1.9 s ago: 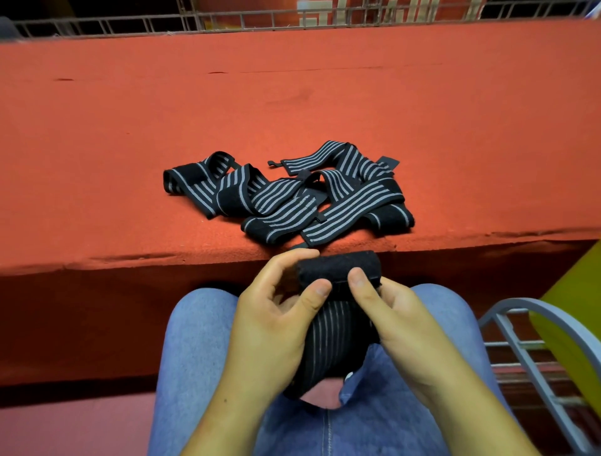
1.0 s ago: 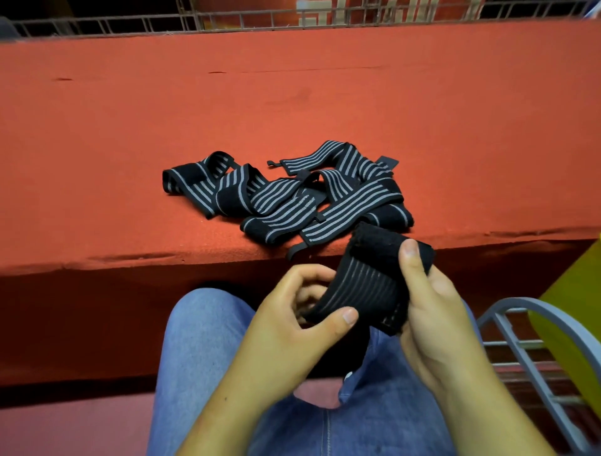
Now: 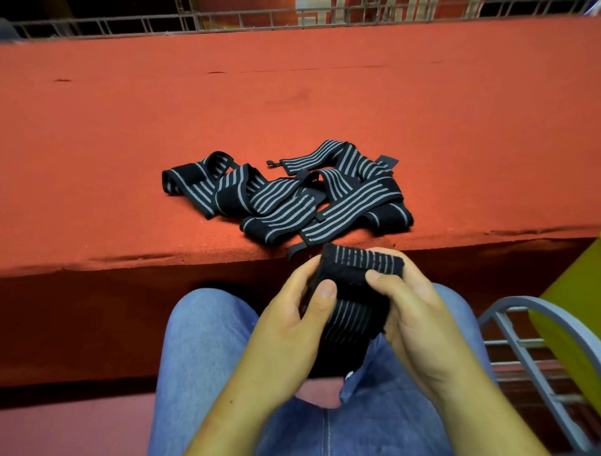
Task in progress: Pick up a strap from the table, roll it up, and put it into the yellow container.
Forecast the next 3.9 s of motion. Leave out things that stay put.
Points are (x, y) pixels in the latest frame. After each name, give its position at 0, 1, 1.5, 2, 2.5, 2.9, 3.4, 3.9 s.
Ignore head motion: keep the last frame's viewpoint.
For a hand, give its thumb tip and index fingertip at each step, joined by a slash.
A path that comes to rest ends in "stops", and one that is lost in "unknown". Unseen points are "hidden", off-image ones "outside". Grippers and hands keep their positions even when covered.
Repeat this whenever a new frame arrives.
black strap with thin grey stripes: (352, 291) (346, 293) (345, 291) (351, 284) (345, 288) (350, 280) (355, 281) (428, 247)
left hand: (334, 284)/(336, 254) (339, 286)/(336, 275) (330, 293)/(327, 262) (344, 297)/(330, 249) (340, 293)/(315, 238) (332, 290)/(340, 271) (338, 294)/(337, 270) (404, 250)/(405, 216)
right hand: (368, 275)/(357, 262) (353, 274)/(347, 273) (362, 261)/(335, 271) (361, 268)/(339, 263) (351, 281)/(341, 273) (345, 285)/(350, 268) (349, 287)/(348, 268) (418, 254)/(414, 228)

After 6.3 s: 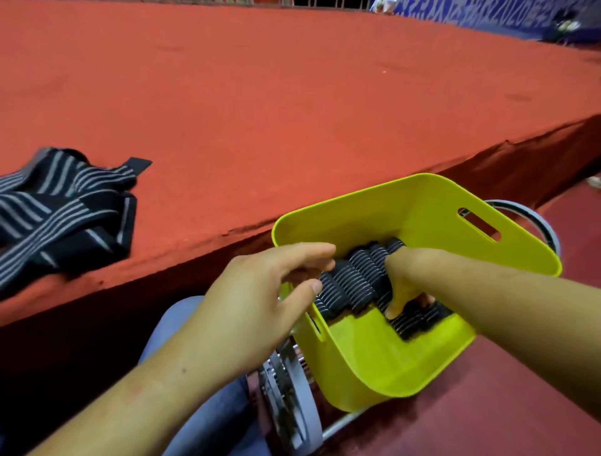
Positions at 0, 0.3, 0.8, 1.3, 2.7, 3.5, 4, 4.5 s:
left hand: (321, 283)/(339, 245) (304, 276)/(323, 241) (138, 248)/(146, 210) outside outside outside outside outside
right hand: (386, 314)/(403, 284) (371, 281)/(407, 283) (157, 134)/(190, 177) outside outside outside unknown

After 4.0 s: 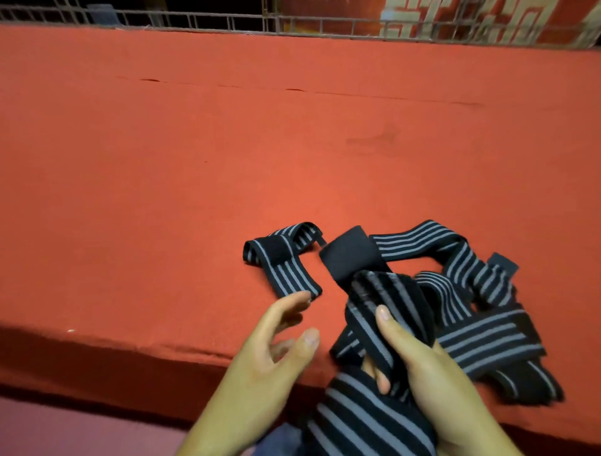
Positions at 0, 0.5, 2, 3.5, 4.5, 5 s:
black strap with wide grey stripes: (372, 386) (419, 427) (440, 411) (444, 410) outside outside
black strap with wide grey stripes: (279, 256) (279, 256) (279, 256) (295, 282) outside outside
left hand: (318, 336)/(315, 298) (385, 347)/(340, 386) (314, 285)/(314, 260) (323, 252)/(312, 250) outside unknown

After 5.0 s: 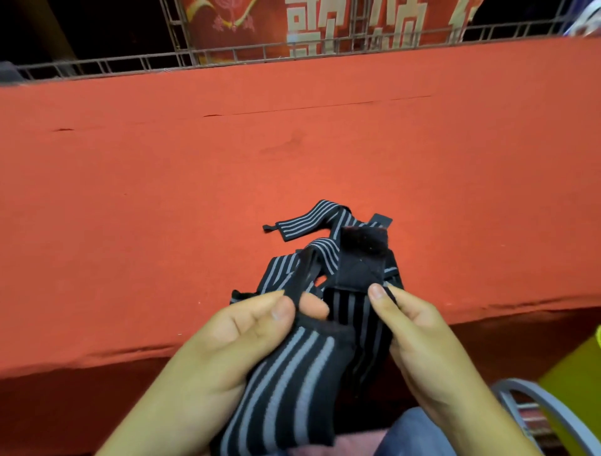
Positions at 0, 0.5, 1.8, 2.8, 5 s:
black strap with wide grey stripes: (362, 320) (369, 345) (319, 291) (364, 298) (293, 340)
black strap with wide grey stripes: (252, 356) (239, 362) (307, 355) (337, 368) (238, 391)
right hand: (373, 284)/(346, 285) (386, 284)/(361, 288) (326, 310)/(297, 303) (366, 322)/(345, 313) (304, 340)/(285, 340)

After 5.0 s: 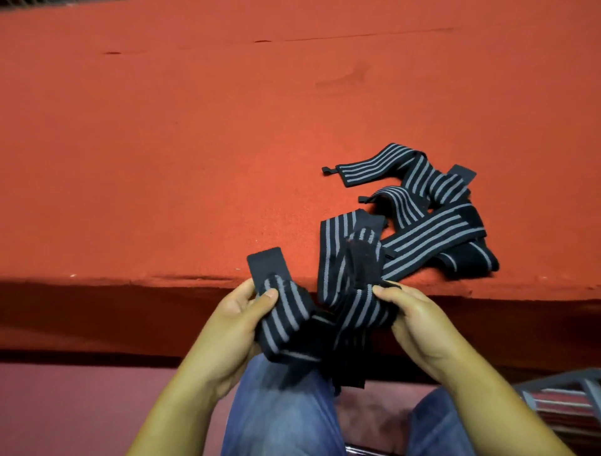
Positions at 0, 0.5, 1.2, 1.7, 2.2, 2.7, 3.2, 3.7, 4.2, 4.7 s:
black strap with wide grey stripes: (362, 291) (510, 312) (464, 301) (423, 328) (404, 319) (409, 328) (410, 329) (412, 331) (414, 336) (417, 330)
black strap with wide grey stripes: (305, 334) (408, 347) (446, 353) (426, 366) (407, 363) (413, 361) (413, 358) (408, 357) (414, 360) (418, 353)
left hand: (278, 294)/(290, 282) (314, 349)/(304, 306) (395, 299)/(403, 256) (405, 271)/(416, 262) (389, 258)/(386, 274) (395, 268)/(404, 252) (391, 287)/(400, 258) (403, 302)/(418, 283) (398, 293)/(411, 263) (397, 292)/(414, 261)
right hand: (373, 293)/(354, 291) (546, 293)/(483, 270) (492, 279)/(443, 263) (428, 297)/(407, 290) (414, 313)/(386, 315) (420, 309)/(392, 316) (410, 304)/(391, 302) (418, 296)/(397, 293) (425, 300)/(396, 317) (435, 292)/(396, 288)

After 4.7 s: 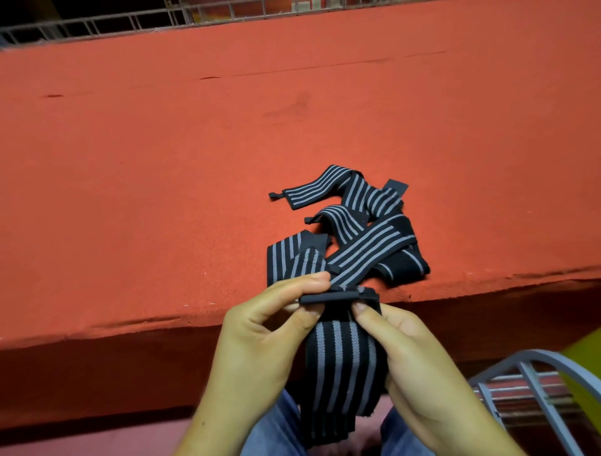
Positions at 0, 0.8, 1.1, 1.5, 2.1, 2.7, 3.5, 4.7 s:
black strap with wide grey stripes: (340, 343) (351, 327) (348, 334) (345, 335) (337, 314) (341, 321) (340, 334) (345, 335)
black strap with wide grey stripes: (342, 365) (351, 342) (349, 352) (346, 354) (338, 333) (342, 342) (340, 346) (345, 349)
left hand: (316, 309)/(327, 278) (326, 335)/(342, 300) (328, 326)/(321, 271) (324, 321)/(314, 271) (311, 300)/(302, 256) (320, 301)/(318, 269) (306, 294)/(317, 275) (334, 321)/(328, 288)
right hand: (356, 303)/(325, 305) (346, 305)/(329, 289) (349, 311)/(332, 294) (348, 313)/(327, 314) (327, 325)/(320, 330) (355, 302)/(326, 308) (330, 322)/(323, 302) (337, 317)/(323, 304)

